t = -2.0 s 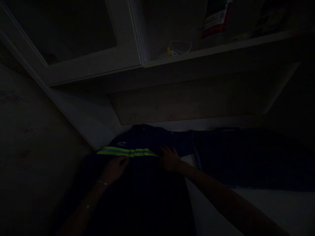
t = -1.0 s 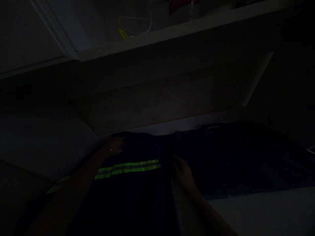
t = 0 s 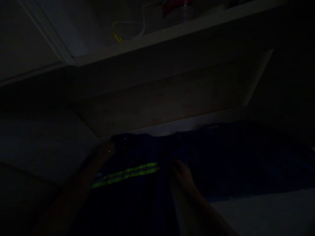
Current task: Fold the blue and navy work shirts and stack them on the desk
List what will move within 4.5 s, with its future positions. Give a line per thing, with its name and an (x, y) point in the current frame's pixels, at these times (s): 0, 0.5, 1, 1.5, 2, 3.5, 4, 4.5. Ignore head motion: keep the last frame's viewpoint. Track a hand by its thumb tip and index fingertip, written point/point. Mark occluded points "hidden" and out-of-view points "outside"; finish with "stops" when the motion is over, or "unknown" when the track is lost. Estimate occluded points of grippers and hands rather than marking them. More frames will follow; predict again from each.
navy work shirt with wide reflective stripe: (117, 195) (119, 181) (115, 189) (119, 179) (123, 188) stops
navy work shirt with thin reflective stripe: (232, 162) (232, 162) (232, 162) (232, 162) (232, 162) (240, 162) (294, 224) (277, 217)
right hand: (173, 166)/(171, 161) (173, 166)/(174, 155) (175, 164)/(180, 153) stops

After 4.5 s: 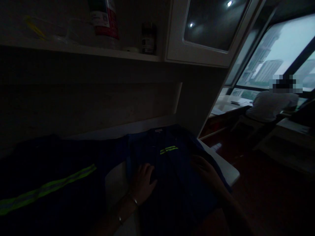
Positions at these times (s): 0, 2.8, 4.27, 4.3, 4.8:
navy work shirt with thin reflective stripe: (175, 180) (29, 227) outside stops
right hand: (194, 163)/(190, 158) (110, 147)/(111, 143) (97, 184)/(96, 174) (97, 184)/(97, 174) outside

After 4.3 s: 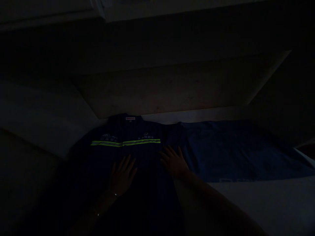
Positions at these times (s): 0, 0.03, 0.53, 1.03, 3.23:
blue work shirt with thin reflective stripe: (236, 152) (236, 152) (236, 152) (236, 152) (232, 207)
left hand: (136, 169)/(136, 158) (136, 169)/(136, 159) (101, 202)/(101, 186) unknown
right hand: (161, 161)/(159, 152) (161, 162)/(159, 152) (166, 235)/(154, 214) (197, 209)/(186, 203) (286, 188)/(289, 174)

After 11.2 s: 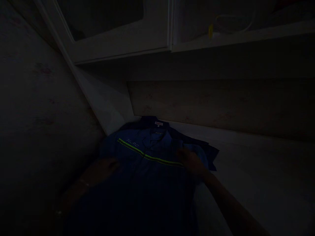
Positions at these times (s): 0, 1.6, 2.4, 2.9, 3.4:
blue work shirt with thin reflective stripe: (135, 190) (141, 169) (140, 182) stops
left hand: (124, 156)/(124, 158) (154, 164)/(156, 158) stops

